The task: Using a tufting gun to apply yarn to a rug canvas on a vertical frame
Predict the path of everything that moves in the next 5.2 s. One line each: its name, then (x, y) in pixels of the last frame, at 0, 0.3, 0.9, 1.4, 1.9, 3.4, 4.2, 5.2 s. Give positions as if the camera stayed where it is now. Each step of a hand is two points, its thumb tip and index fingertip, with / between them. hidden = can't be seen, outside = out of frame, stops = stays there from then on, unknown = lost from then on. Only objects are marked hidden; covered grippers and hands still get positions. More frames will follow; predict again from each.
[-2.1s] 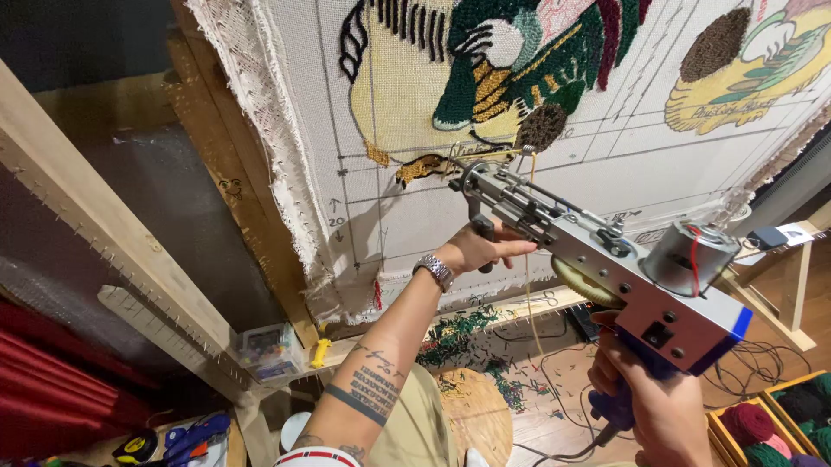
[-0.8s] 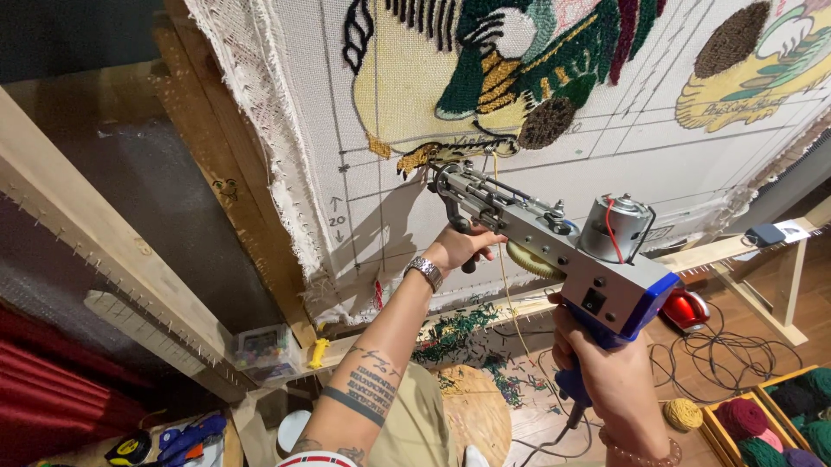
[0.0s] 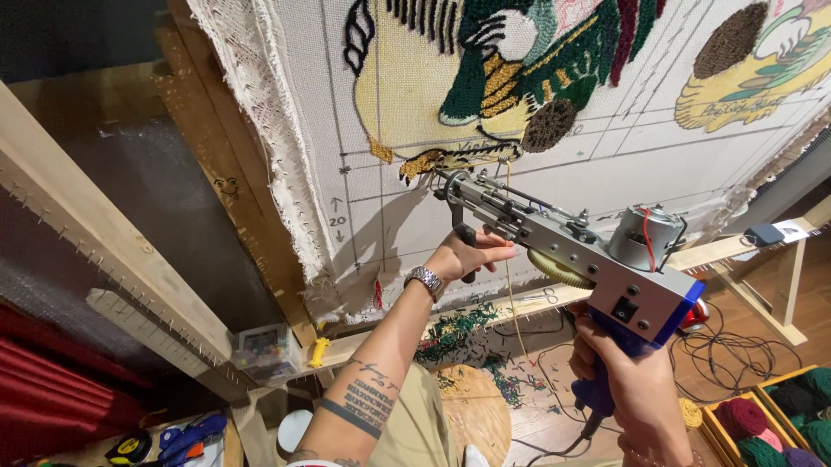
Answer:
silver and blue tufting gun: (584, 259) (577, 254) (527, 236) (583, 260) (610, 287) (577, 267) (535, 252) (520, 234)
left hand: (515, 253)/(511, 251) (513, 245)/(509, 246) (478, 223)/(473, 228) (506, 249)/(499, 244) (434, 175)/(423, 166) (490, 247)/(485, 243) (484, 224)/(486, 237) (466, 213)/(458, 223)
right hand: (579, 320)/(574, 312) (569, 312)/(563, 310) (509, 294)/(508, 286) (574, 325)/(576, 326) (600, 357)/(590, 339) (572, 335)/(564, 318) (538, 315)/(550, 311) (505, 292)/(510, 282)

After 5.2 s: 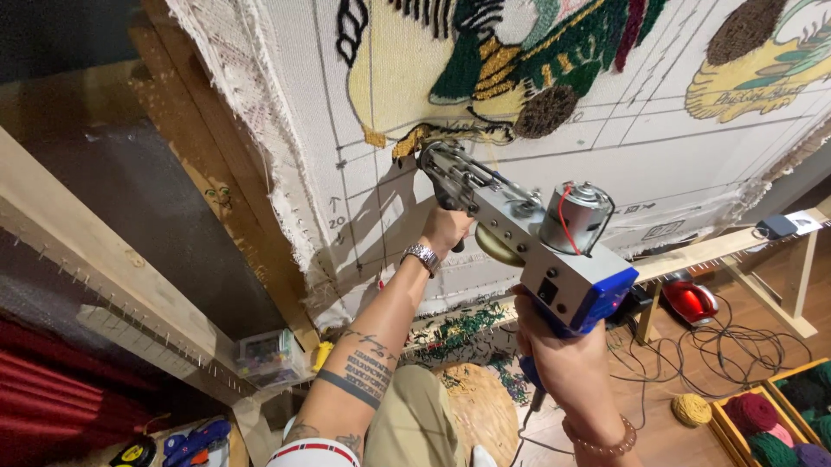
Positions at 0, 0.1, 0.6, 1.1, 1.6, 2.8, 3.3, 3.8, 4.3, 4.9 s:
silver and blue tufting gun: (530, 239) (534, 238) (612, 278) (631, 296) (640, 305) (636, 311) (607, 295) (561, 347) (530, 396) (530, 415)
left hand: (471, 215)/(463, 226) (475, 219)/(469, 229) (523, 246)/(521, 261) (539, 261)/(532, 278) (540, 267)/(536, 279) (447, 223)/(443, 219) (525, 265)/(507, 278) (493, 328)/(487, 339) (499, 336)/(499, 342) (515, 337)/(510, 330)
right hand: (516, 306)/(521, 294) (524, 308)/(527, 289) (620, 362)/(610, 337) (640, 381)/(627, 360) (649, 395)/(637, 365) (631, 383)/(629, 365) (609, 370)/(611, 350) (600, 449)/(603, 426) outside outside/(579, 426)

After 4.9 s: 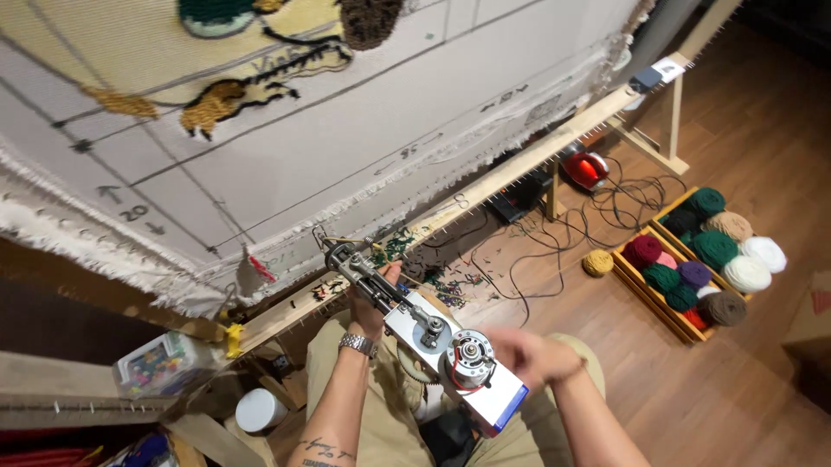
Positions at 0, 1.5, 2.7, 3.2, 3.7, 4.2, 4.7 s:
silver and blue tufting gun: (428, 337) (387, 298) (409, 299) (412, 298) (444, 268) (430, 208) (427, 201)
left hand: (398, 268)/(395, 261) (351, 302)/(349, 301) (349, 296)/(349, 305) (344, 293)/(347, 298) (371, 259)/(359, 258) (340, 188)/(338, 187) (335, 184)/(334, 183)

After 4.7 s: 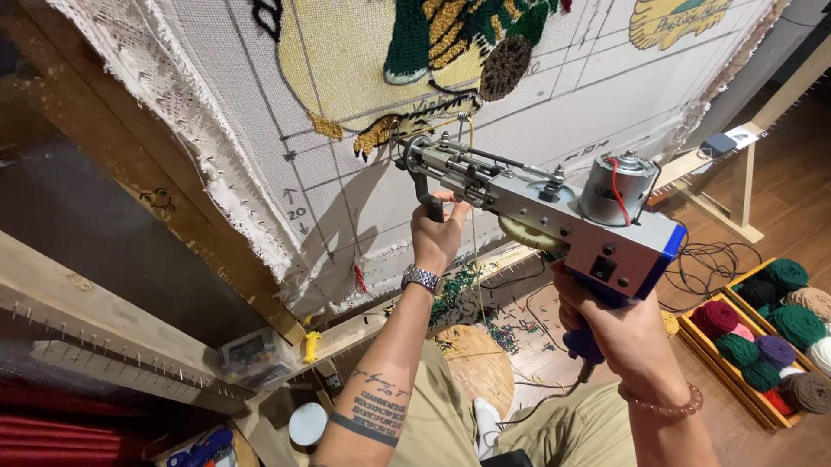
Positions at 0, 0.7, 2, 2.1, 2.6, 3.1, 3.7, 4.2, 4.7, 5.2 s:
silver and blue tufting gun: (556, 221) (531, 206) (478, 193) (481, 191) (519, 202) (582, 225) (606, 237) (562, 224) (542, 211) (518, 205)
left hand: (461, 204)/(458, 204) (451, 192)/(450, 199) (422, 190)/(419, 193) (428, 182)/(424, 189) (461, 194)/(455, 203) (496, 211)/(475, 198) (519, 218)/(513, 229) (496, 219)/(486, 228) (488, 213)/(487, 211) (468, 204)/(464, 201)
right hand: (559, 282)/(564, 273) (533, 268)/(546, 270) (467, 246)/(477, 248) (470, 245)/(481, 249) (522, 274)/(536, 269) (594, 302)/(591, 278) (620, 315)/(607, 292) (574, 298)/(584, 281) (558, 284)/(568, 274) (536, 287)/(533, 266)

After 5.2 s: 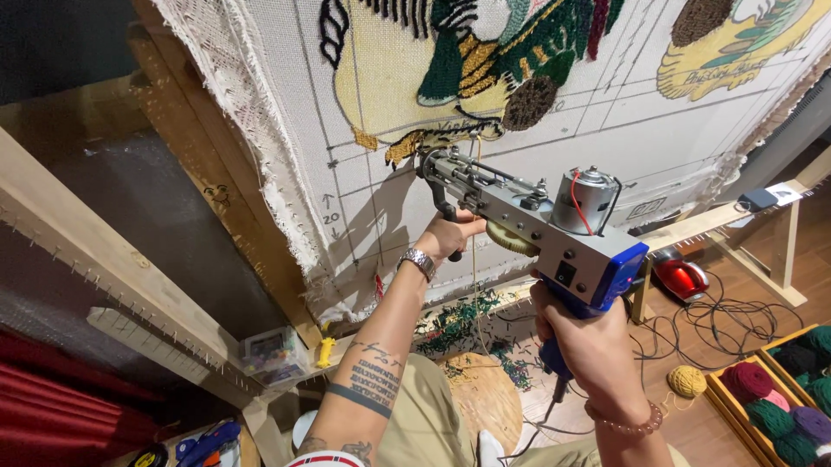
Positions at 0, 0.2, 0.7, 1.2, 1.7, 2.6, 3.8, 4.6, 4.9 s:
silver and blue tufting gun: (532, 228) (522, 226) (503, 215) (507, 204) (568, 232) (570, 238) (511, 206) (600, 239) (619, 251)
left hand: (487, 225)/(484, 223) (478, 218)/(477, 218) (448, 228)/(457, 204) (465, 206)/(465, 210) (503, 218)/(509, 228) (509, 227)/(510, 233) (468, 203)/(460, 217) (517, 219)/(522, 230) (530, 230)/(533, 240)
right hand: (540, 302)/(538, 283) (525, 297)/(524, 281) (490, 264)/(492, 266) (496, 263)/(504, 261) (571, 299)/(582, 285) (574, 299)/(578, 288) (509, 256)/(518, 260) (606, 307)/(616, 300) (624, 319)/(623, 306)

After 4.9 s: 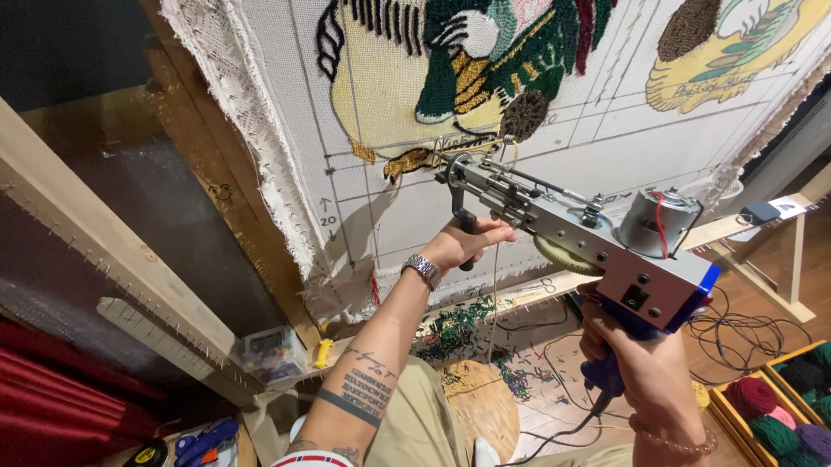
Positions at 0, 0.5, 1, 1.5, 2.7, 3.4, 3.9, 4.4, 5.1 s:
silver and blue tufting gun: (590, 249) (552, 236) (517, 213) (501, 207) (589, 250) (602, 267) (585, 271) (579, 269) (548, 251)
left hand: (510, 229)/(514, 239) (493, 226)/(495, 234) (477, 211)/(474, 212) (464, 206)/(456, 209) (521, 229)/(515, 233) (421, 167)/(415, 164) (423, 170)/(420, 165) (420, 174)/(420, 174) (481, 233)/(475, 218)
right hand: (588, 311)/(590, 300) (551, 294)/(561, 287) (514, 270)/(515, 261) (495, 251)/(496, 252) (590, 311)/(590, 297) (592, 326)/(593, 320) (578, 330)/(575, 319) (573, 327)/(572, 318) (547, 308)/(554, 293)

